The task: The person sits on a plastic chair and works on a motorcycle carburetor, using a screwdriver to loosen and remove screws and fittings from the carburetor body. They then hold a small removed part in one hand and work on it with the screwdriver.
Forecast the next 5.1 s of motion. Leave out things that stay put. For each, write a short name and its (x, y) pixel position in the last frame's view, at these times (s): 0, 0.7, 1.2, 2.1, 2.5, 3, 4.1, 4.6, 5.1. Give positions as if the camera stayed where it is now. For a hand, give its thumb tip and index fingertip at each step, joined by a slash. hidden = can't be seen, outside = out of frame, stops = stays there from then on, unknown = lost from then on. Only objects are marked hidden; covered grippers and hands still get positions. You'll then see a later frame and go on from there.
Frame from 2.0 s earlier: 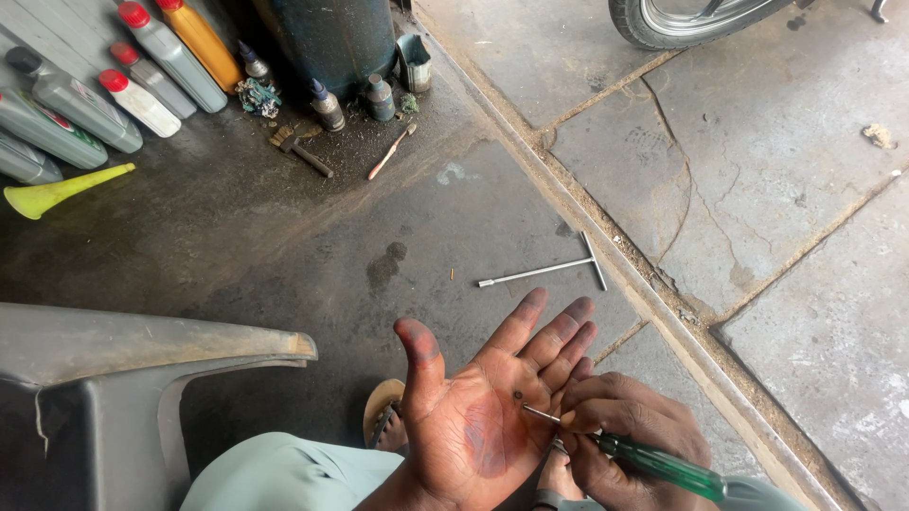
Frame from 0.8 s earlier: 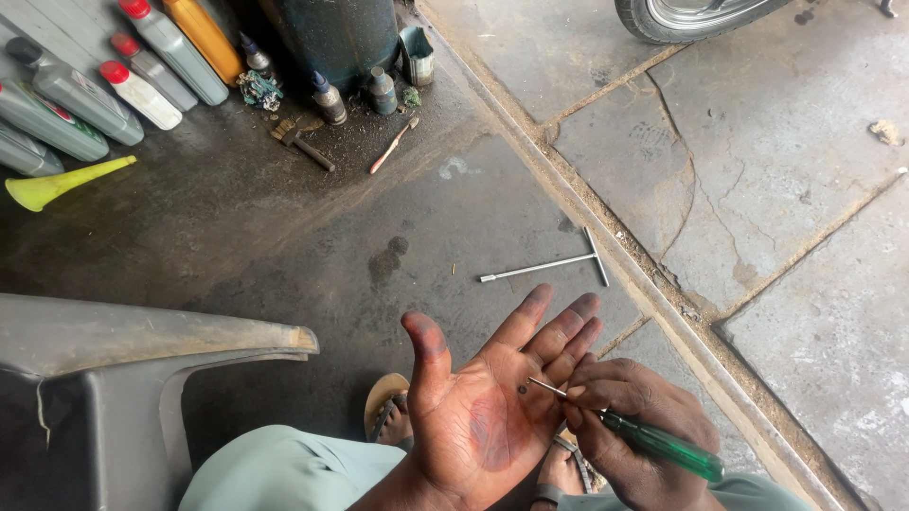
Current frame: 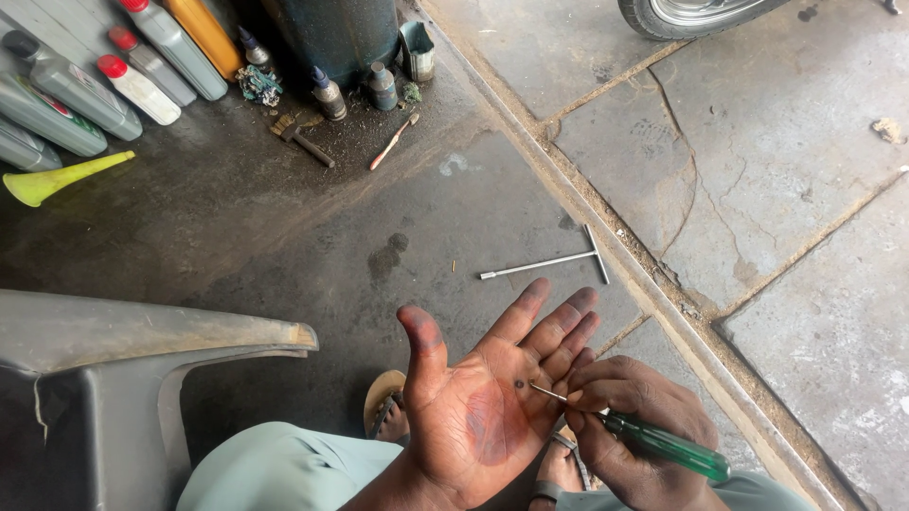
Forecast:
small green-handled screwdriver: (639, 433) (651, 422) (645, 420) (644, 419) (638, 412) (638, 410) (635, 394) (625, 381) (617, 368)
right hand: (568, 414)/(581, 400) (584, 404)/(592, 397) (583, 401)/(590, 394) (581, 399)/(589, 390) (575, 397)/(582, 382) (575, 395)/(582, 383) (579, 390)/(584, 377) (580, 383)/(574, 373) (583, 371)/(573, 367)

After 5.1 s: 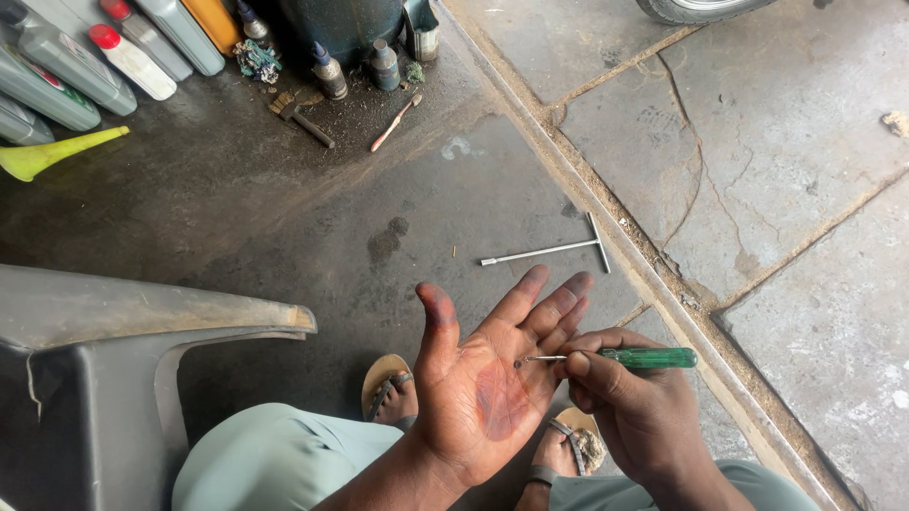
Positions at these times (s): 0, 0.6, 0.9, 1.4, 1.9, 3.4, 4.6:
small green-handled screwdriver: (619, 358) (617, 369) (617, 375) (619, 378) (627, 373) (636, 427) (597, 418)
tiny round washer: (518, 363) (518, 363) (516, 364) (516, 362) (516, 361) (506, 366) (527, 380)
left hand: (408, 292)/(547, 274) (410, 290)/(543, 275) (415, 287)/(544, 275) (467, 295)/(553, 271) (450, 282)/(551, 268) (402, 283)/(537, 241) (430, 295)/(556, 267)
right hand: (586, 360)/(575, 356) (575, 371)/(567, 362) (567, 377)/(563, 367) (573, 377)/(569, 365) (588, 374)/(581, 362) (575, 406)/(577, 391) (538, 399)/(555, 380)

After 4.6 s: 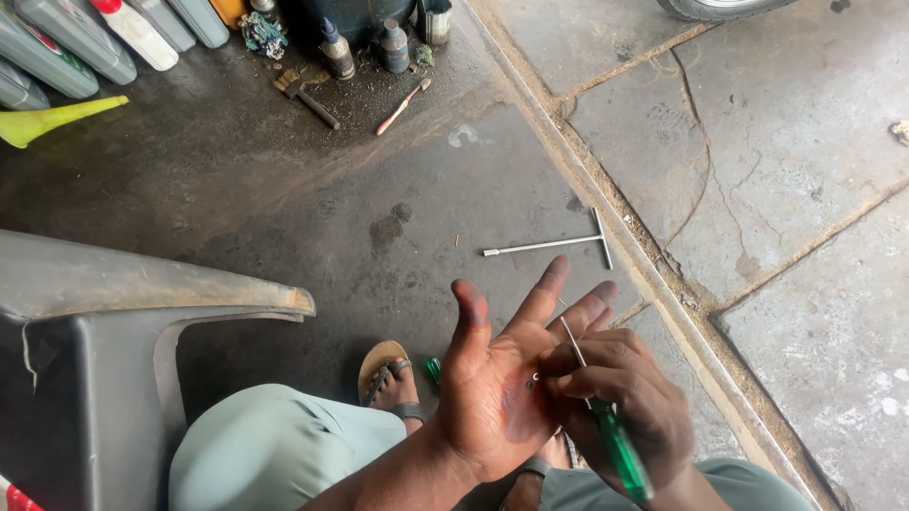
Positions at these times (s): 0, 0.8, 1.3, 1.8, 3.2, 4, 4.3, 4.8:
small green-handled screwdriver: (605, 416) (598, 417) (585, 415) (592, 416) (613, 427) (661, 414) (596, 416) (621, 410)
left hand: (441, 286)/(565, 263) (446, 283)/(553, 269) (457, 284)/(572, 280) (453, 279)/(575, 284) (447, 274)/(572, 278) (449, 268)/(574, 268) (437, 268)/(570, 258) (444, 265)/(569, 259)
right hand: (545, 395)/(564, 377) (538, 407)/(571, 394) (536, 410)/(559, 386) (543, 403)/(563, 379) (548, 394)/(580, 391) (596, 369)/(617, 377) (533, 397)/(565, 383) (557, 377)/(584, 375)

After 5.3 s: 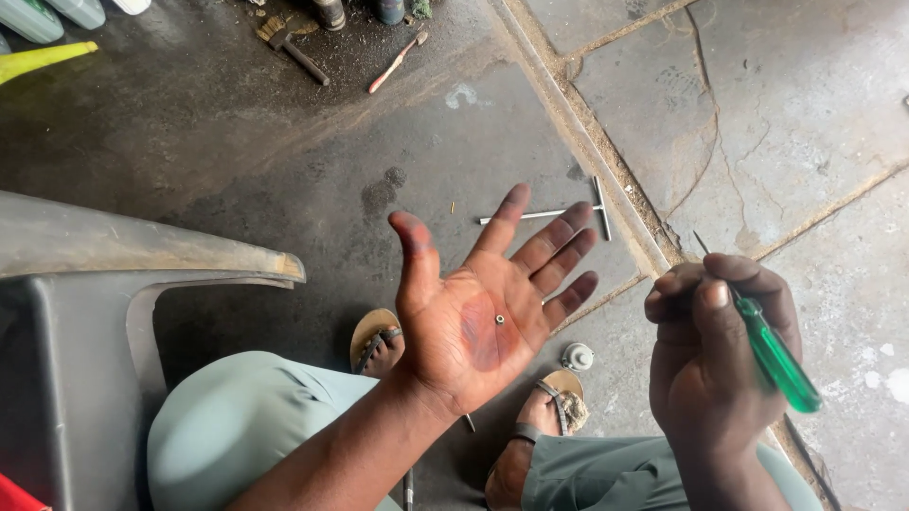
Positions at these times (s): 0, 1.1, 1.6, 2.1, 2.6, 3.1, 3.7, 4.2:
small green-handled screwdriver: (757, 331) (566, 385) (632, 298) (549, 305) (510, 309) (496, 313) (506, 332) (497, 321)
left hand: (386, 218)/(536, 183) (441, 236)/(555, 226) (423, 196)/(482, 196) (396, 146)/(448, 140) (353, 130)/(421, 111) (347, 159)/(419, 137) (399, 177)/(451, 156) (418, 180)/(472, 166)
right hand: (721, 287)/(715, 275) (519, 361)/(542, 348) (583, 273)/(607, 271) (529, 288)/(537, 287) (511, 296)/(512, 306) (498, 291)/(499, 301) (523, 322)/(509, 316) (472, 332)/(496, 301)

